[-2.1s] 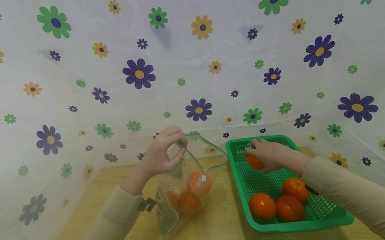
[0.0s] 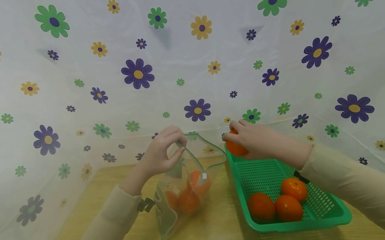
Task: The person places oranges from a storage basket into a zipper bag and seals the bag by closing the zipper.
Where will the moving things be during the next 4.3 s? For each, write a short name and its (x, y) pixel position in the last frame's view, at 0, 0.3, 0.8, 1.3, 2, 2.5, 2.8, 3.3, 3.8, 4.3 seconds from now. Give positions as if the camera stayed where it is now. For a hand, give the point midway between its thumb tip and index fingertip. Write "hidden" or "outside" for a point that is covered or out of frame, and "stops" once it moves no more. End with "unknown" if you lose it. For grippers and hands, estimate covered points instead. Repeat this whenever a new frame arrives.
orange: (238, 145) (230, 143) (220, 144) (213, 145) (212, 149) (213, 151) (208, 164) stops
right hand: (225, 147) (219, 146) (210, 147) (203, 148) (203, 152) (203, 154) (201, 152) (202, 152) (207, 152) (213, 152)

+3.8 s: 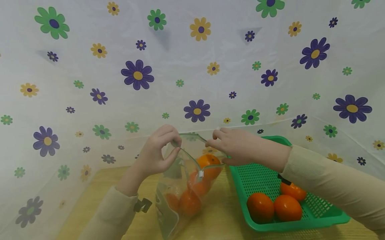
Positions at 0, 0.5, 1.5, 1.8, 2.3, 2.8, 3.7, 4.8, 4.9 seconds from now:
right hand: (207, 152) (213, 152) (224, 161) (228, 163) (234, 170) (237, 180) (246, 195) (252, 203) (252, 203)

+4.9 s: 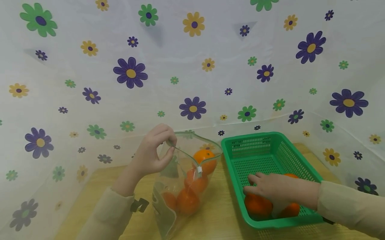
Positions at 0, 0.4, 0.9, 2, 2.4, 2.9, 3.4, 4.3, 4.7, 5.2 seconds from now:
orange: (258, 205) (257, 204) (257, 204) (258, 201) (257, 195) (255, 187) (252, 179) (243, 164) (238, 159) (232, 150)
right hand: (249, 200) (247, 200) (247, 201) (249, 196) (247, 192) (245, 184) (241, 177) (235, 162) (229, 157) (223, 149)

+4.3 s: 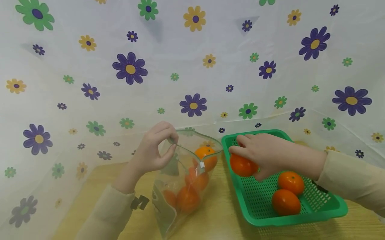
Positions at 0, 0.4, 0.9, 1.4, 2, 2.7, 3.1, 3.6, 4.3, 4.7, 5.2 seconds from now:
orange: (244, 163) (239, 157) (233, 148) (227, 143) (216, 141) (201, 142) (196, 144) (193, 148) (169, 190) stops
right hand: (235, 160) (230, 155) (224, 147) (218, 143) (208, 142) (193, 143) (189, 145) (187, 149) (194, 147) (200, 148) (207, 147)

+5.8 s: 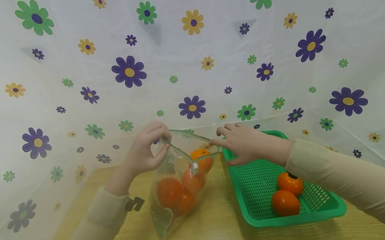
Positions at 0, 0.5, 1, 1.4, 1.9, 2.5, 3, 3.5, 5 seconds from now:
right hand: (211, 153) (218, 155) (222, 155) (228, 157) (237, 159) (246, 164) (254, 167) (265, 173) (275, 184)

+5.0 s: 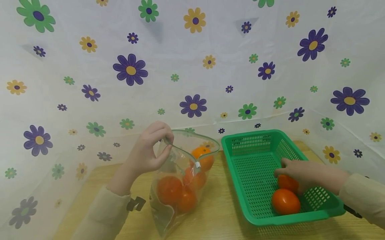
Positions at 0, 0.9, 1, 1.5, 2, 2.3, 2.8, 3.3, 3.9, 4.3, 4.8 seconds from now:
orange: (289, 183) (288, 184) (289, 184) (288, 184) (287, 183) (286, 182) (284, 179) (278, 173) (269, 161) (261, 151) (254, 145)

